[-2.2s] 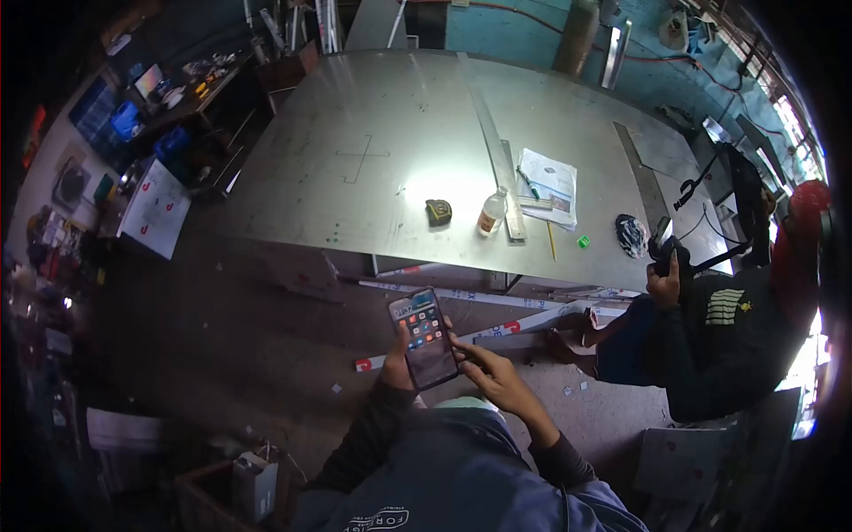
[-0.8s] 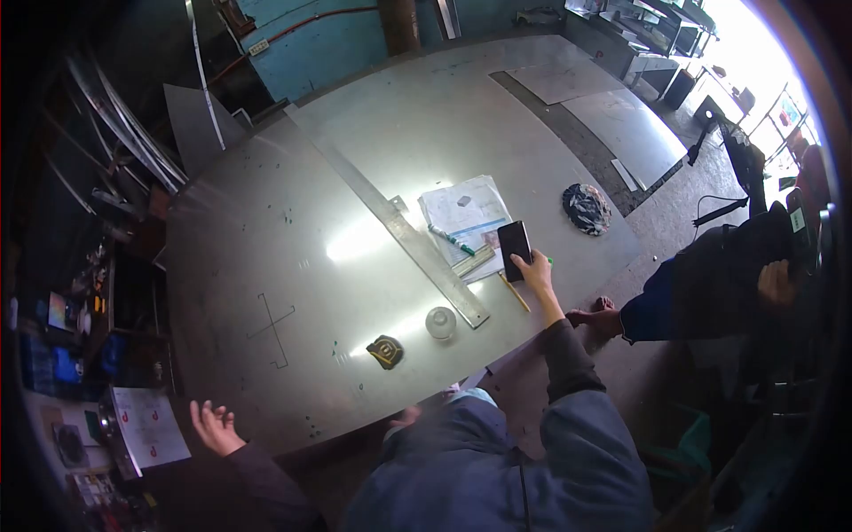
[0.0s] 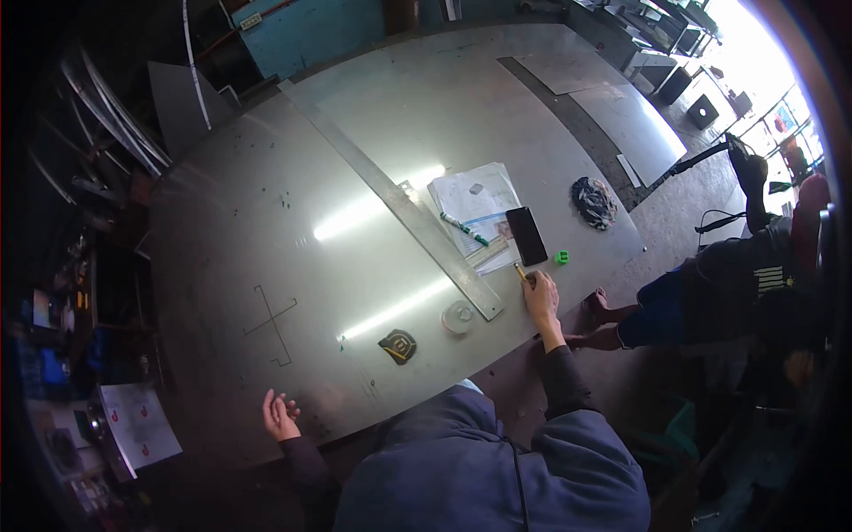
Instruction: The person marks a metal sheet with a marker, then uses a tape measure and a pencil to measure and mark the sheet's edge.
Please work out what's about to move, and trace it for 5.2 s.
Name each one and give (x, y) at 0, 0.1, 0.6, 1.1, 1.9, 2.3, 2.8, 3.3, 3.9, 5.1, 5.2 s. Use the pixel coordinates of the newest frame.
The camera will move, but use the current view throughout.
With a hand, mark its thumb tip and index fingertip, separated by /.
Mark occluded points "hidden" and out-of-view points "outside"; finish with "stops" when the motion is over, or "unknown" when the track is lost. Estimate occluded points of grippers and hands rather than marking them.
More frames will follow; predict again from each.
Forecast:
black smartphone: (526, 235) (526, 235) (526, 235) (526, 235) (526, 235) (526, 235) (526, 235) (526, 235) (530, 231) (542, 228) (542, 228)
yellow pencil: (523, 277) (525, 262) (388, 394) (313, 414) (314, 417) (309, 413) (321, 418) (328, 405) (362, 424) (452, 440) (447, 441)
green and white marker: (465, 229) (465, 229) (465, 229) (465, 229) (483, 204) (476, 225) stops
left hand: (276, 399)/(269, 390) (288, 387)/(286, 378) (376, 385)/(394, 379) (309, 410)/(314, 405) (298, 411)/(311, 404) (316, 403)/(324, 402) (332, 409)/(336, 409) (337, 398)/(340, 398) (367, 412)/(369, 411) (455, 434)/(454, 434) (450, 436)/(449, 436)
right hand: (526, 282)/(531, 275) (526, 272)/(530, 265) (435, 379)/(431, 372) (485, 255)/(487, 234) (493, 210)/(497, 205) (487, 241)/(490, 224) (481, 271)/(480, 256) (561, 308)/(566, 295) (522, 254)/(546, 223) (560, 246)/(558, 239) (560, 253)/(557, 245)

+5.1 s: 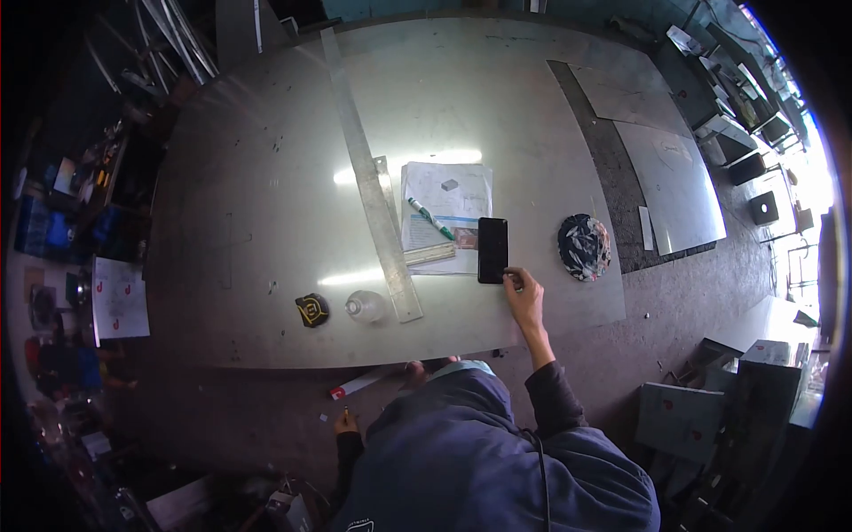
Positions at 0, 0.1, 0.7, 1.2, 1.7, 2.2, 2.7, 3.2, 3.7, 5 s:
yellow pencil: (346, 416) (343, 416) (376, 386) (384, 384) (394, 388) (395, 384) (395, 380) (396, 378) (400, 382) (344, 481)
left hand: (350, 412)/(352, 412) (346, 411)/(347, 411) (390, 384)/(370, 361) (398, 390)/(382, 363) (413, 397)/(397, 367) (413, 390)/(394, 366) (408, 382)/(390, 363) (406, 380)/(394, 363) (413, 382)/(402, 365) (348, 474)/(336, 474)
right hand: (507, 278)/(509, 270) (504, 286)/(505, 276) (395, 382)/(397, 388) (403, 395)/(404, 392) (412, 402)/(397, 390) (413, 396)/(395, 386) (409, 385)/(395, 374) (411, 383)/(400, 377) (417, 387)/(405, 382) (369, 435)/(366, 428)

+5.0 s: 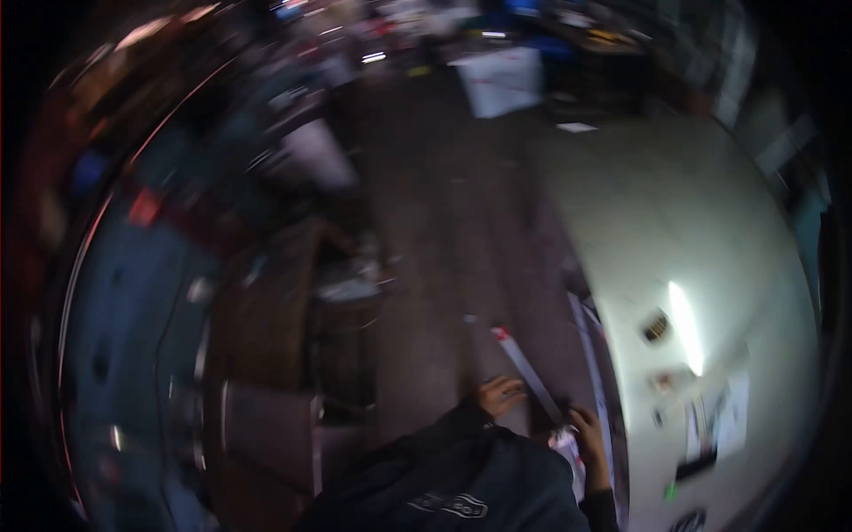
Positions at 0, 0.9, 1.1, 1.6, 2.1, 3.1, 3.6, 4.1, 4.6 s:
yellow pencil: (510, 391) (333, 442) (376, 489) (540, 475) (559, 501) (463, 412) (438, 353) (451, 261) (520, 195)
black and yellow tape measure: (655, 329) (655, 329) (655, 329) (655, 329) (655, 329) (655, 329) (658, 323) (622, 238) (531, 211)
left hand: (520, 395)/(520, 383) (333, 440)/(331, 440) (373, 484)/(374, 486) (535, 478)/(542, 475) (553, 507)/(559, 502) (469, 416)/(465, 412) (444, 353)/(442, 352) (459, 259)/(455, 264) (525, 196)/(533, 203)
right hand: (572, 413)/(570, 406) (358, 345)/(359, 346) (323, 363)/(322, 364) (304, 499)/(306, 502) outside (618, 451)/(626, 441) (647, 320)/(674, 325) (607, 236)/(627, 239) (514, 209)/(542, 210)

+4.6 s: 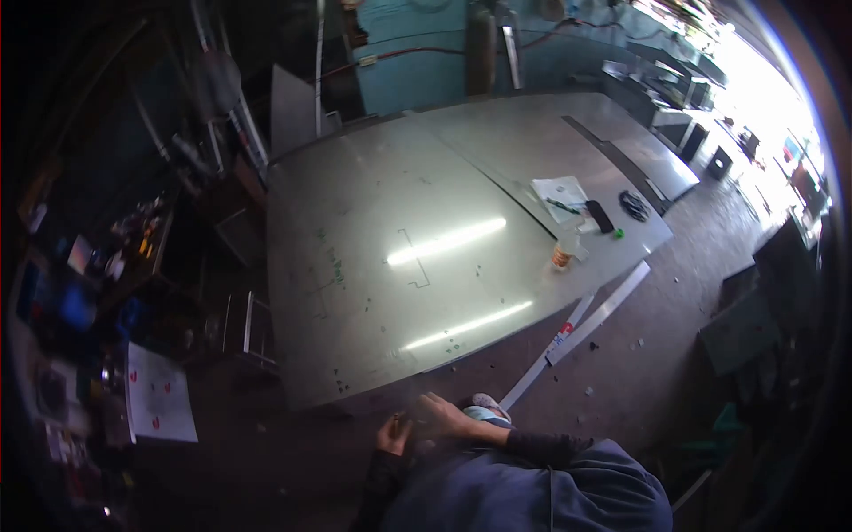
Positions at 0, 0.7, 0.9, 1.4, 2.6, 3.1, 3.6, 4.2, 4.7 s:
yellow pencil: (397, 427) hidden hidden hidden (578, 412) (583, 381) (570, 376) (577, 355) hidden
green and white marker: (563, 206) (563, 206) (563, 206) (563, 206) (563, 206) (563, 206) (563, 206) (593, 187) (533, 364)
black and yellow tape measure: (421, 414) (534, 428) (563, 429) (628, 372) (630, 249) (638, 224) stops
left hand: (403, 421)/(401, 412) (500, 433)/(498, 422) (546, 423)/(544, 417) (569, 367)/(566, 369) (580, 402)/(578, 413) (587, 376)/(585, 388) (571, 377)/(566, 373) (580, 351)/(571, 348) (532, 354)/(546, 357)
right hand: (417, 434)/(415, 400) (514, 449)/(505, 430) (564, 441)/(554, 424) (629, 372)/(624, 363) (638, 251)/(626, 244) (640, 225)/(636, 210) (607, 211)/(603, 205) (588, 194)/(583, 189) (542, 338)/(527, 340)

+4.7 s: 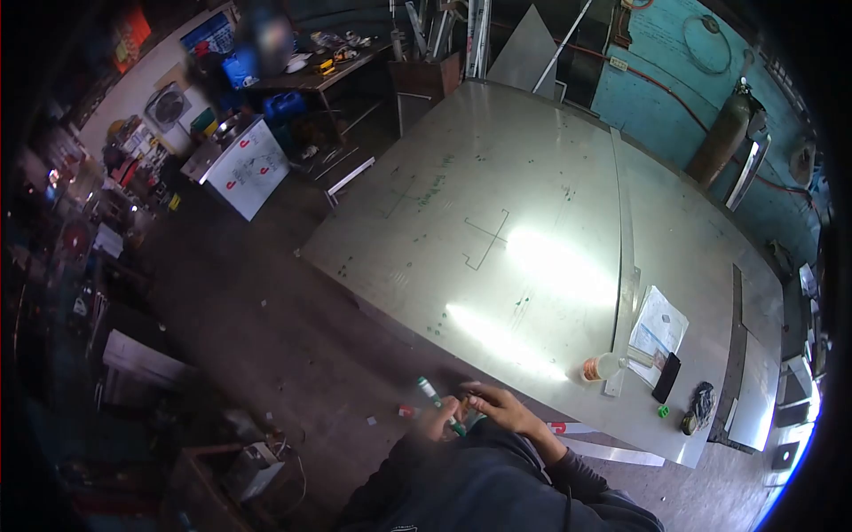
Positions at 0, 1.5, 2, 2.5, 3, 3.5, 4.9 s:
yellow pencil: hidden hidden (535, 305) (551, 267) (551, 258) (552, 266) (587, 232)
green and white marker: (441, 406) (356, 136) (428, 155) (478, 148) (491, 152) (476, 153) (465, 164)
left hand: (452, 399)/(459, 416) (365, 129)/(366, 140) (440, 168)/(436, 165) (493, 158)/(487, 155) (506, 158)/(499, 157) (492, 155)/(485, 156) (481, 165)/(474, 166)
right hand: (471, 399)/(466, 387) (404, 332)/(414, 337) (532, 266)/(536, 271) (537, 242)/(542, 242) (539, 240)/(543, 240) (537, 242)/(541, 243) (572, 216)/(574, 216)

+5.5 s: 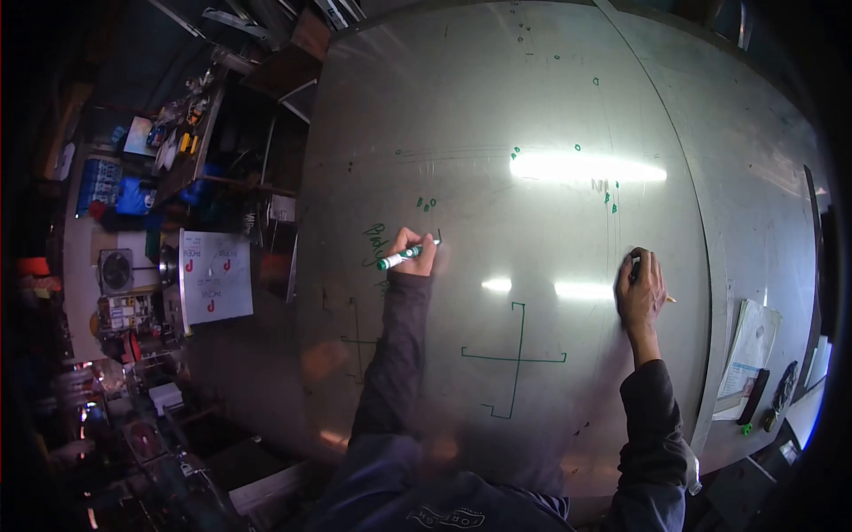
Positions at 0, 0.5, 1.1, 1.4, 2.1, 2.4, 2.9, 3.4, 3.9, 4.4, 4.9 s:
green and white marker: (407, 254) (409, 249) (417, 247) (422, 245) (428, 244) (421, 257) (449, 253) (453, 252) (460, 253) (463, 250) (469, 251)
left hand: (430, 235)/(418, 246) (432, 231)/(420, 242) (440, 227)/(428, 238) (444, 226)/(432, 237) (451, 226)/(440, 236) (445, 234)/(437, 245) (470, 233)/(459, 240) (473, 234)/(463, 242) (480, 233)/(469, 241) (486, 229)/(474, 236) (493, 235)/(480, 238)

